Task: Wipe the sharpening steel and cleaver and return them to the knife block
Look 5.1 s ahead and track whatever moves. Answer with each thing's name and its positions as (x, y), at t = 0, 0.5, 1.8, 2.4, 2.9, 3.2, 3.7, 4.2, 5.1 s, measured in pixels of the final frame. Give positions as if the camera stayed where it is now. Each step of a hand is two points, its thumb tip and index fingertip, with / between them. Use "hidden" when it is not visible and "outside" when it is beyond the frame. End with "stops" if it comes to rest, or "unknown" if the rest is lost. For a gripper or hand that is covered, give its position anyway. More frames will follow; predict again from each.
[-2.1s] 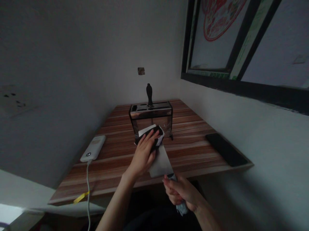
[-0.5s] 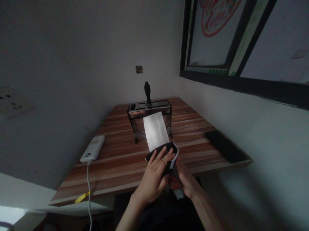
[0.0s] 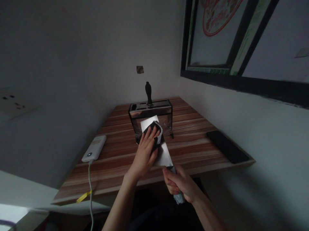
steel cleaver with grey handle: (160, 153) (158, 152) (159, 144) (157, 155) (160, 151) (158, 142) (158, 143) (157, 154) (158, 157)
black and white wiping cloth: (152, 136) (145, 122) (162, 156) (144, 125) (154, 137) (160, 153) (161, 157) (153, 145) (148, 135)
left hand: (155, 147)/(160, 132) (149, 132)/(153, 117) (162, 173)/(175, 159) (150, 135)/(155, 121) (157, 150)/(166, 136) (164, 169)/(174, 156) (162, 175)/(175, 161) (156, 159)/(166, 145) (153, 147)/(160, 133)
right hand: (163, 168)/(168, 177) (163, 183)/(166, 180) (166, 181)/(170, 176) (163, 188)/(168, 181) (166, 179)/(169, 175) (168, 177)/(171, 173) (168, 178)/(170, 172) (164, 186)/(168, 180) (164, 188)/(168, 181)

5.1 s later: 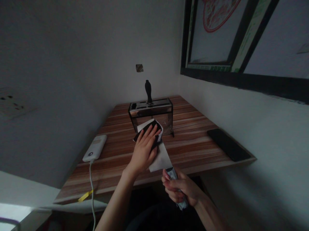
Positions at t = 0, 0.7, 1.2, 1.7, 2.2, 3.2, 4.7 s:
steel cleaver with grey handle: (159, 156) (160, 146) (158, 146) (159, 156) (158, 157) (163, 145) (161, 157)
black and white wiping cloth: (149, 134) (163, 158) (161, 156) (148, 132) (145, 125) (168, 160) (147, 124)
left hand: (154, 146)/(161, 132) (161, 176)/(177, 161) (161, 173)/(174, 159) (151, 143)/(159, 130) (149, 135)/(155, 122) (169, 179)/(182, 164) (154, 132)/(157, 118)
right hand: (165, 186)/(169, 179) (170, 180)/(172, 174) (169, 181)/(171, 176) (167, 188)/(170, 181) (167, 189)/(171, 181) (172, 178)/(174, 174) (168, 188)/(170, 182)

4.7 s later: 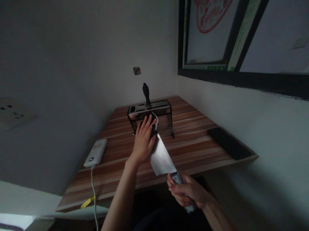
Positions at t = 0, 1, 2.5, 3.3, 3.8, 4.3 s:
steel cleaver with grey handle: (162, 159) (164, 147) (162, 158) (164, 153) (163, 150) (162, 149)
black and white wiping cloth: (147, 126) (171, 163) (148, 127) (162, 150) (168, 166) (166, 162)
left hand: (153, 134)/(156, 120) (175, 182)/(185, 165) (152, 134)/(154, 120) (167, 165)/(174, 149) (174, 186)/(180, 167) (172, 181)/(178, 163)
right hand: (170, 191)/(172, 185) (176, 181)/(176, 173) (170, 190)/(174, 183) (173, 184)/(176, 178) (171, 183)/(173, 177) (171, 184)/(173, 182)

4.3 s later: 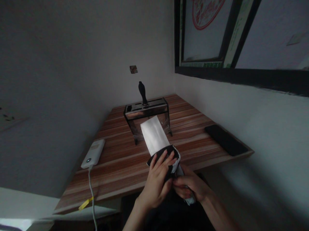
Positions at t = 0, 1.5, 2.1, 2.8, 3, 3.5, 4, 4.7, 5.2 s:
steel cleaver with grey handle: (160, 147) (159, 158) (162, 153) (163, 147) (162, 147) (160, 147) (159, 155) (161, 158) (165, 149)
black and white wiping cloth: (164, 160) (144, 128) (158, 147) (168, 162) (167, 159) (165, 157) (156, 143) (146, 129) (163, 150)
left hand: (171, 178)/(176, 160) (150, 136)/(151, 121) (164, 160)/(170, 145) (174, 182)/(181, 163) (174, 176)/(179, 158) (172, 173)/(178, 154) (166, 160)/(170, 142) (152, 137)/(151, 122) (170, 165)/(175, 148)
right hand: (170, 181)/(172, 179) (168, 189)/(172, 183) (172, 182)/(174, 177) (171, 179)/(172, 176) (168, 177)/(171, 176) (170, 181)/(172, 177) (169, 188)/(169, 184) (169, 189)/(172, 183) (174, 178)/(177, 175)

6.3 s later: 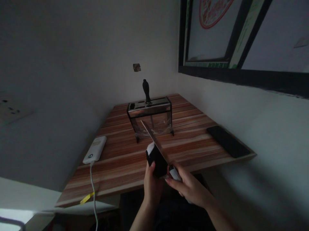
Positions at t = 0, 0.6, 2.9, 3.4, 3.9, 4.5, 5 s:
steel cleaver with grey handle: (161, 153) (157, 157) hidden (154, 152) (157, 150) (160, 146) (159, 146)
black and white wiping cloth: (156, 160) (154, 171) (165, 168) (149, 150) (138, 131) (154, 145) (168, 166)
left hand: (155, 162)/(155, 154) (146, 160)/(149, 158) (174, 183)/(181, 164) (160, 160)/(161, 143) (147, 137)/(145, 121) (164, 155)/(168, 139) (177, 181)/(186, 163)
right hand: (166, 179)/(164, 169) (167, 186)/(165, 182) unknown

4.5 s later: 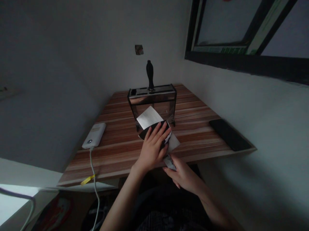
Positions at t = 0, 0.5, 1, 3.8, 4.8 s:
steel cleaver with grey handle: (161, 135) (160, 135) (159, 136) (160, 139) (163, 143)
black and white wiping cloth: (156, 133) (169, 155) (166, 148) (156, 139) (143, 122)
left hand: (165, 144)/(171, 129) (177, 169)/(188, 153) (174, 163)/(185, 147) (165, 151)/(172, 135) (152, 128)/(153, 113)

